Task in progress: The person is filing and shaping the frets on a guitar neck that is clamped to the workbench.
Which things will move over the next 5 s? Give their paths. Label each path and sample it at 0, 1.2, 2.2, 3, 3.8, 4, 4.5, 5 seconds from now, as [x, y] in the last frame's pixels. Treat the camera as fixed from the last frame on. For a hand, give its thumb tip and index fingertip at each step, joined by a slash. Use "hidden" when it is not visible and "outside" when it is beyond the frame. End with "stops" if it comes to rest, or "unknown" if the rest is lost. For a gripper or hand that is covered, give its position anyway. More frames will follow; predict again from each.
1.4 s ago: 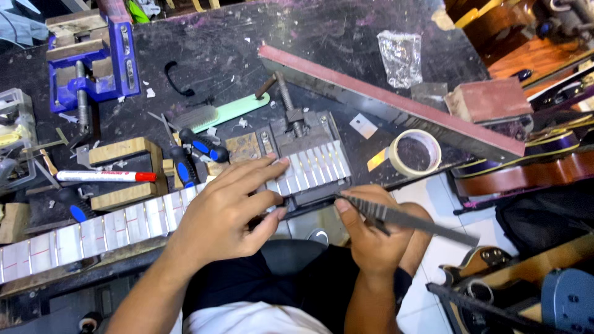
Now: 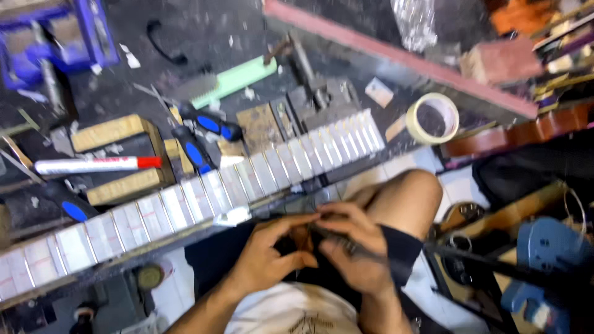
folded dark gray sandpaper strip: [362, 250] [369, 246] [375, 298] [377, 294] [335, 258] [341, 253] [368, 255] [374, 269]
left hand: [319, 259]/[316, 216] [318, 228]/[322, 224] [328, 260]/[334, 255] [326, 262]/[330, 259] [325, 255]/[328, 222] [321, 246]/[327, 214] [318, 245]/[313, 242] [318, 249]/[319, 255]
right hand: [325, 241]/[318, 225] [338, 234]/[332, 225] [347, 270]/[350, 270] [341, 262]/[345, 267] [329, 250]/[332, 223] [323, 233]/[328, 213] [329, 251]/[324, 232] [323, 268]/[330, 250]

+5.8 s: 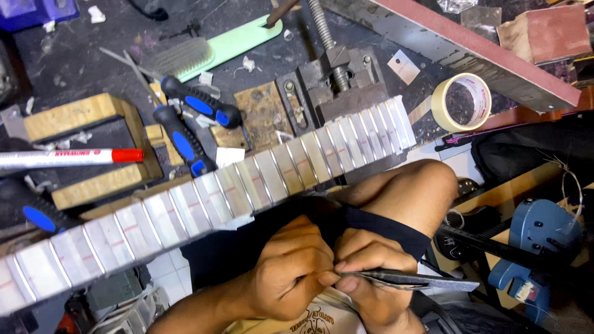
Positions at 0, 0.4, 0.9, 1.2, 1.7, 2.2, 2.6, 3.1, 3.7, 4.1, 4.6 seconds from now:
folded dark gray sandpaper strip: [407, 279] [430, 241] [447, 243] [430, 256] [434, 243] [423, 205] [416, 157] [410, 140] [408, 139] [356, 127] [406, 131]
left hand: [330, 278]/[329, 276] [339, 234]/[344, 233] [295, 185]/[289, 156] [310, 183]/[288, 134] [307, 189]/[286, 136] [305, 187]/[283, 136] [302, 191]/[283, 137] [303, 189]/[285, 136] [304, 186]/[285, 138] stops
right hand: [342, 279]/[339, 270] [360, 227]/[352, 228] [374, 204]/[379, 201] [366, 201]/[370, 199] [375, 195]/[370, 195] [351, 163]/[358, 174] [340, 144]/[361, 140] [336, 128]/[353, 134] [334, 123]/[358, 125] [340, 120]/[347, 123] [333, 123]/[351, 129]

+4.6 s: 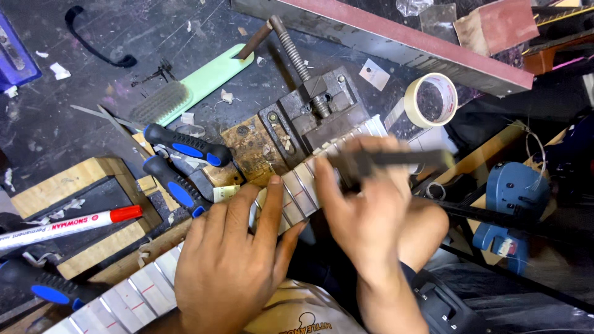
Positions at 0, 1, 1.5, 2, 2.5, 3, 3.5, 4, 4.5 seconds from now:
folded dark gray sandpaper strip: [385, 160] [406, 232] [402, 222] [404, 217] [399, 217] [389, 186] [388, 164] [361, 125] [411, 240]
right hand: [319, 159]/[336, 162] [343, 192]/[361, 199] [337, 186]/[359, 198] [334, 183]/[367, 188] [326, 176]/[349, 209] [323, 167]/[347, 168] [320, 160]/[334, 161] [315, 142]/[333, 148] [359, 199]/[361, 197]

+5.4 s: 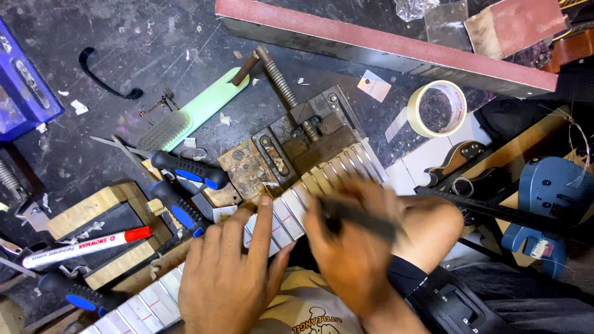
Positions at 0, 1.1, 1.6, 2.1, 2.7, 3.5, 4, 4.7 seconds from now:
folded dark gray sandpaper strip: [355, 217] [371, 220] [368, 248] [392, 252] [285, 217] [334, 265] [340, 266] [313, 239]
left hand: [293, 242]/[266, 198] [294, 239]/[266, 197] [293, 240]/[266, 199] [293, 242]/[267, 199] [291, 245]/[267, 199] [291, 244]/[268, 197] [291, 242]/[268, 198] [267, 260]/[268, 197]
right hand: [311, 197]/[327, 201] [319, 202]/[328, 208] [327, 219]/[332, 226] [339, 220]/[340, 223] [310, 203]/[302, 196] [328, 232]/[328, 221] [326, 229]/[329, 225] [337, 224]/[322, 204]

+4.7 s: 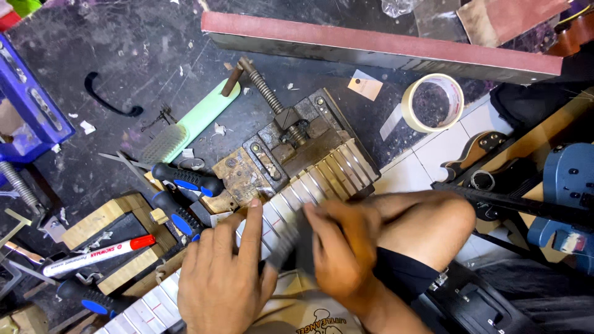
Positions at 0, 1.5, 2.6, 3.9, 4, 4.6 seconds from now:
folded dark gray sandpaper strip: [299, 239] [310, 239] [384, 228] [336, 163] [361, 196] [348, 188]
left hand: [261, 261]/[256, 200] [282, 243]/[254, 198] stops
right hand: [322, 224]/[308, 204] [318, 224]/[312, 218] [336, 237]/[339, 236] [287, 179]/[302, 196] [300, 199]/[314, 199] [296, 195]/[313, 202]

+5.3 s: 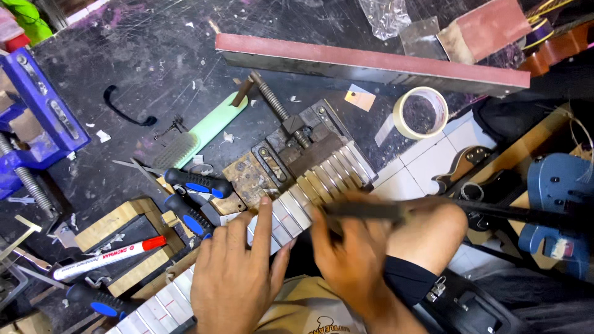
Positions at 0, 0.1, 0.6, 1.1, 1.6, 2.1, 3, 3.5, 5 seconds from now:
folded dark gray sandpaper strip: [360, 211] [329, 166] [338, 184] [363, 215] [355, 206] [408, 237] [351, 240] [353, 227] [356, 231]
right hand: [312, 210]/[333, 209] [295, 180]/[313, 192] [301, 195]/[322, 202] [316, 218]/[334, 209] [311, 209]/[333, 197] [348, 226]/[373, 217] [298, 206]/[318, 230] [306, 206]/[329, 219] [311, 208]/[336, 206]

